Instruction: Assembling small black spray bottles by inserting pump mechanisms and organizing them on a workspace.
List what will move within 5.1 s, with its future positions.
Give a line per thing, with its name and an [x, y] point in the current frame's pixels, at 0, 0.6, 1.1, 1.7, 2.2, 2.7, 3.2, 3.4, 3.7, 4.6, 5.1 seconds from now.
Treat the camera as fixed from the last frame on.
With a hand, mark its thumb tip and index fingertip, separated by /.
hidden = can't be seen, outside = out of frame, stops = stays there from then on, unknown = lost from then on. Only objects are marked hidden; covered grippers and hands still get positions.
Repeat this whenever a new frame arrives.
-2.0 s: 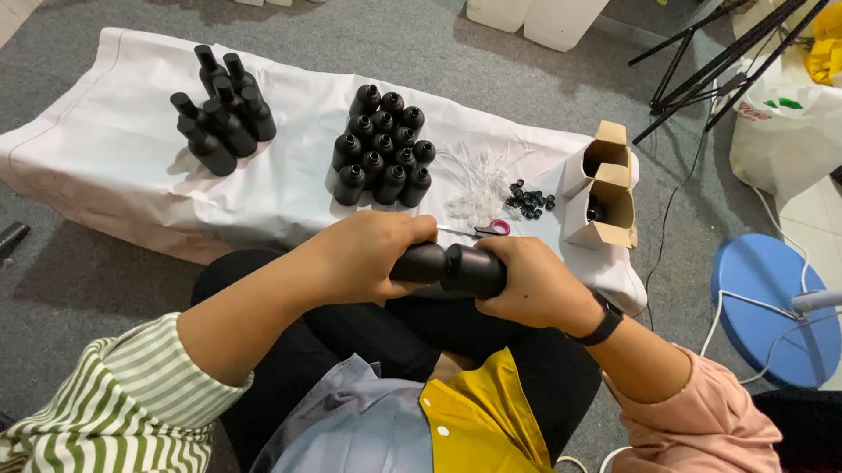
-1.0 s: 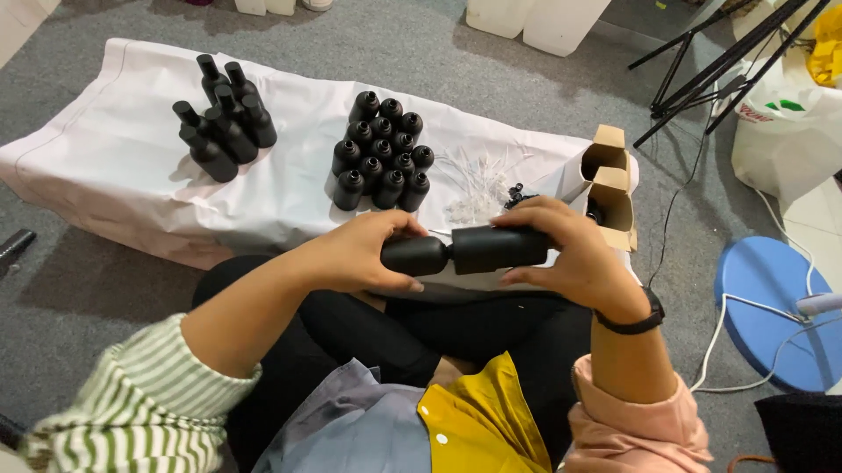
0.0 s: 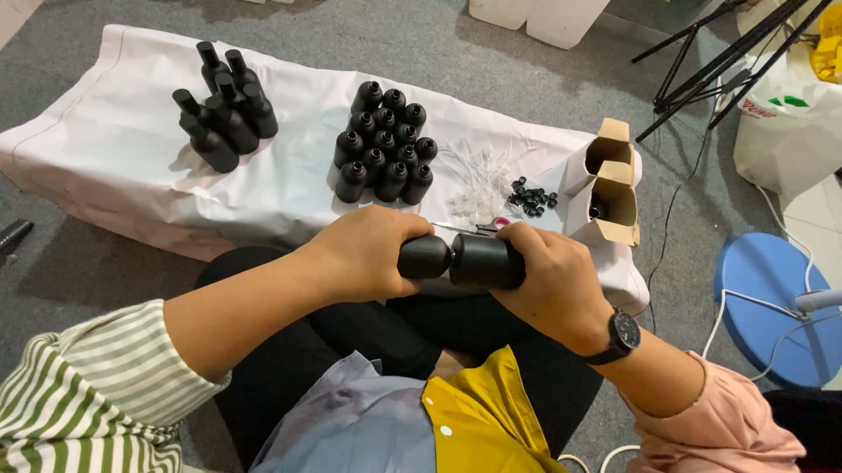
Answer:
small black spray bottle: [414, 258] [416, 258] [413, 247] [436, 185] [458, 211] [457, 216] [448, 217] [448, 216] [444, 217] [448, 205] [445, 194]
black cylindrical pressing tool: [492, 261] [485, 269] [467, 281] [445, 271] [451, 291] [450, 300] [448, 308] [448, 308] [448, 315] [465, 292] [462, 277]
left hand: [413, 282]/[429, 245] [406, 276]/[432, 241] [398, 292]/[414, 213] [445, 131]/[467, 131] [479, 136]/[474, 179] [482, 150]/[467, 188] [472, 151]/[457, 187] [470, 148]/[452, 186] [460, 150]/[441, 188] [457, 194]/[460, 156] [466, 225]/[445, 163]
right hand: [494, 274]/[501, 235] [488, 300]/[490, 255] [462, 326]/[446, 286] [446, 292]/[436, 261] [454, 302]/[442, 272] [469, 303]/[433, 285] [479, 300]/[421, 295] [486, 298]/[416, 297] [484, 286]/[428, 324] [498, 314]/[432, 282] [482, 300]/[469, 248]

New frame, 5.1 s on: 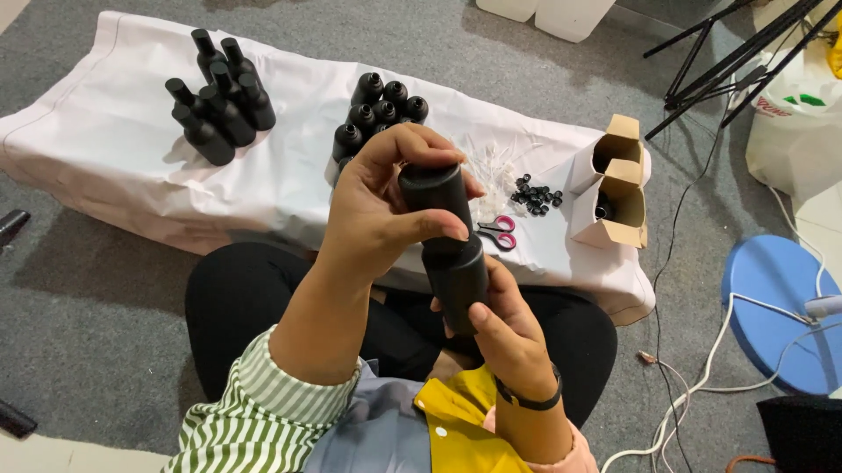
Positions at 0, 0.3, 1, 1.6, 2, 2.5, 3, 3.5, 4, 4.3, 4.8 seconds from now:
small black spray bottle: [437, 202] [431, 213] [435, 243] [424, 245] [424, 242] [413, 215] [421, 195] [406, 214] [416, 236] stops
black cylindrical pressing tool: [458, 285] [451, 283] [443, 314] [441, 333] [441, 335] [448, 299] [424, 275] [432, 270] [433, 303] [432, 315] [436, 331]
left hand: [459, 236]/[437, 169] [463, 202]/[446, 171] [463, 166]/[453, 216] [458, 168]/[434, 218] [456, 171]/[425, 214] [414, 157]/[446, 157] [437, 165]/[438, 153] [392, 130]/[414, 186] [439, 157]/[424, 207] [433, 154]/[412, 205] [430, 157]/[403, 206]
right hand: [478, 310]/[466, 254] [425, 319]/[452, 264] [434, 328]/[438, 291] [468, 328]/[409, 308] [484, 313]/[416, 345] [498, 299]/[409, 291] [433, 277]/[418, 250] [399, 287]/[443, 253] [439, 319]/[436, 271] [464, 313]/[412, 292] [478, 301]/[415, 339]

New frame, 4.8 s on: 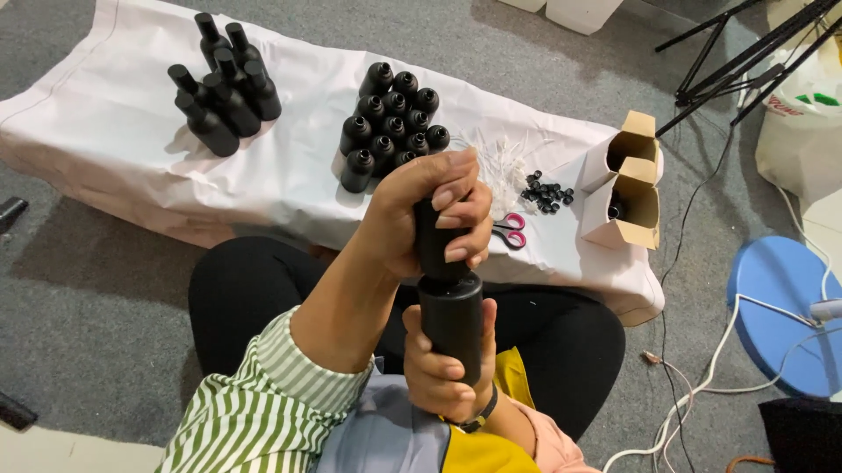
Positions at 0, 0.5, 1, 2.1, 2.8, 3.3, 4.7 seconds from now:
small black spray bottle: [439, 236] [446, 221] [433, 235] [445, 255] [427, 253] [429, 279] [426, 294]
black cylindrical pressing tool: [451, 330] [484, 293] [529, 257] [568, 178] [527, 248] [515, 279] [499, 295]
left hand: [458, 151]/[429, 202] [435, 200]/[455, 180] [436, 242]/[430, 213] [434, 214]/[461, 262] [445, 291]/[432, 248] [450, 304]/[435, 269] [434, 317]/[444, 269]
right hand: [494, 300]/[430, 338] [526, 283]/[452, 297] [566, 275]/[532, 219] [626, 150]/[600, 138] [522, 278]/[527, 215] [489, 296]/[504, 243] [483, 323]/[492, 289]

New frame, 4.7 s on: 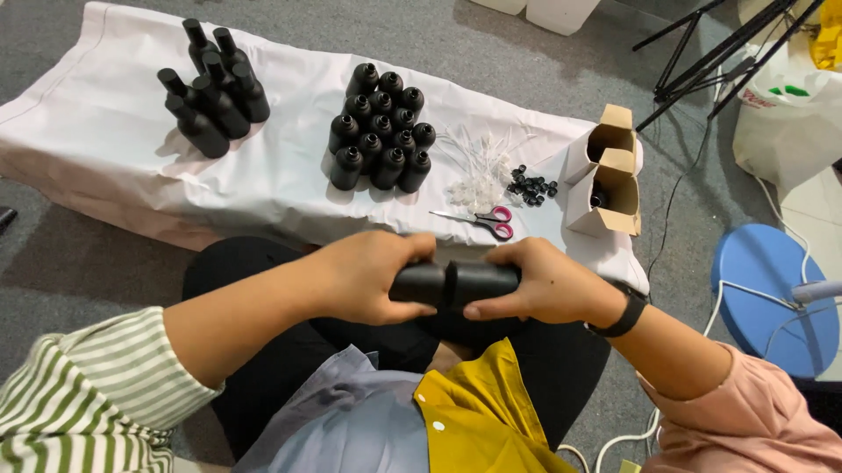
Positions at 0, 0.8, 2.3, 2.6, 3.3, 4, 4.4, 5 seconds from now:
small black spray bottle: [416, 282] [386, 243] [390, 239] [387, 234] [363, 251] [358, 244] [363, 234] [393, 213]
black cylindrical pressing tool: [487, 284] [532, 145] [535, 151] [539, 145] [534, 150] [534, 150] [536, 143] [553, 117]
left hand: [424, 304]/[432, 259] [403, 262]/[402, 243] [375, 214]/[409, 211] [368, 209]/[413, 213] [343, 226]/[392, 225] [340, 217]/[387, 215] [348, 203]/[392, 203] [385, 186]/[414, 184]
right hand: [473, 311]/[481, 279] [536, 143]/[536, 134] [518, 158]/[565, 130] [536, 157]/[549, 126] [516, 188]/[510, 187] [512, 174]/[517, 175] [533, 149]/[550, 123] [517, 135]/[545, 101]

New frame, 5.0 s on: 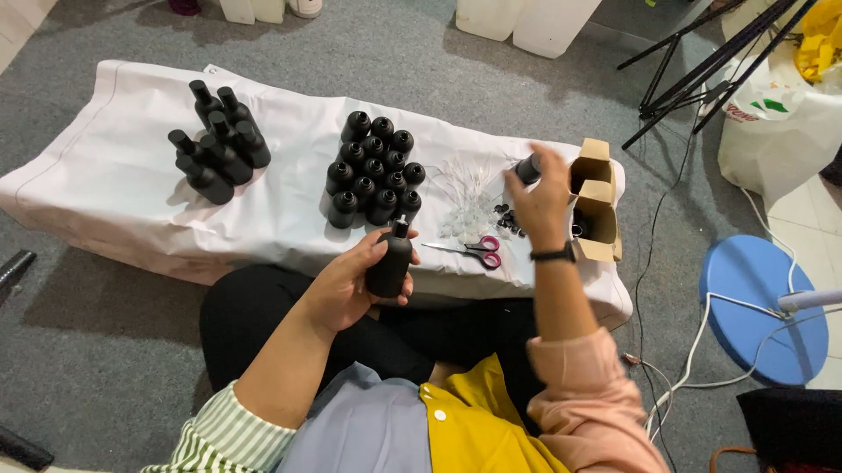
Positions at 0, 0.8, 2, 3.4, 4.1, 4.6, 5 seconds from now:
small black spray bottle: [389, 261] [425, 251] [446, 279] [464, 293] [460, 280] [456, 286] [453, 281]
left hand: [382, 238]/[409, 232] [417, 239]/[424, 230] [447, 235]/[456, 240] [448, 260]/[461, 254] [464, 284]/[460, 236] [448, 268]/[452, 246] [458, 284]/[462, 248]
right hand: [506, 175]/[531, 144] [431, 268]/[438, 222] [473, 277]/[433, 270] [494, 270]/[434, 287] [510, 273]/[438, 285] [506, 275]/[440, 286] [489, 291]/[456, 251]

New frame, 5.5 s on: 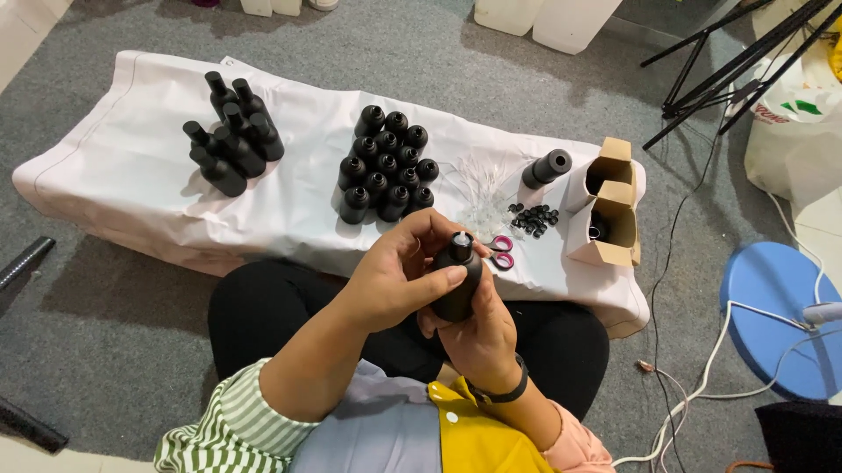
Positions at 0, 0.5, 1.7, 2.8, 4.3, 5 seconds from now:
small black spray bottle: [455, 280] [446, 280] [457, 288] [441, 254] [448, 234] [449, 268]
left hand: [466, 274]/[467, 247] [454, 273]/[460, 249] [471, 297]/[471, 253] [452, 231]/[463, 229] [446, 205]/[445, 191] [439, 229]/[463, 222]
right hand: [498, 284]/[453, 264] [486, 281]/[442, 269] [505, 267]/[436, 267] [491, 258]/[444, 246] [445, 255]/[452, 216] [462, 293]/[456, 244]

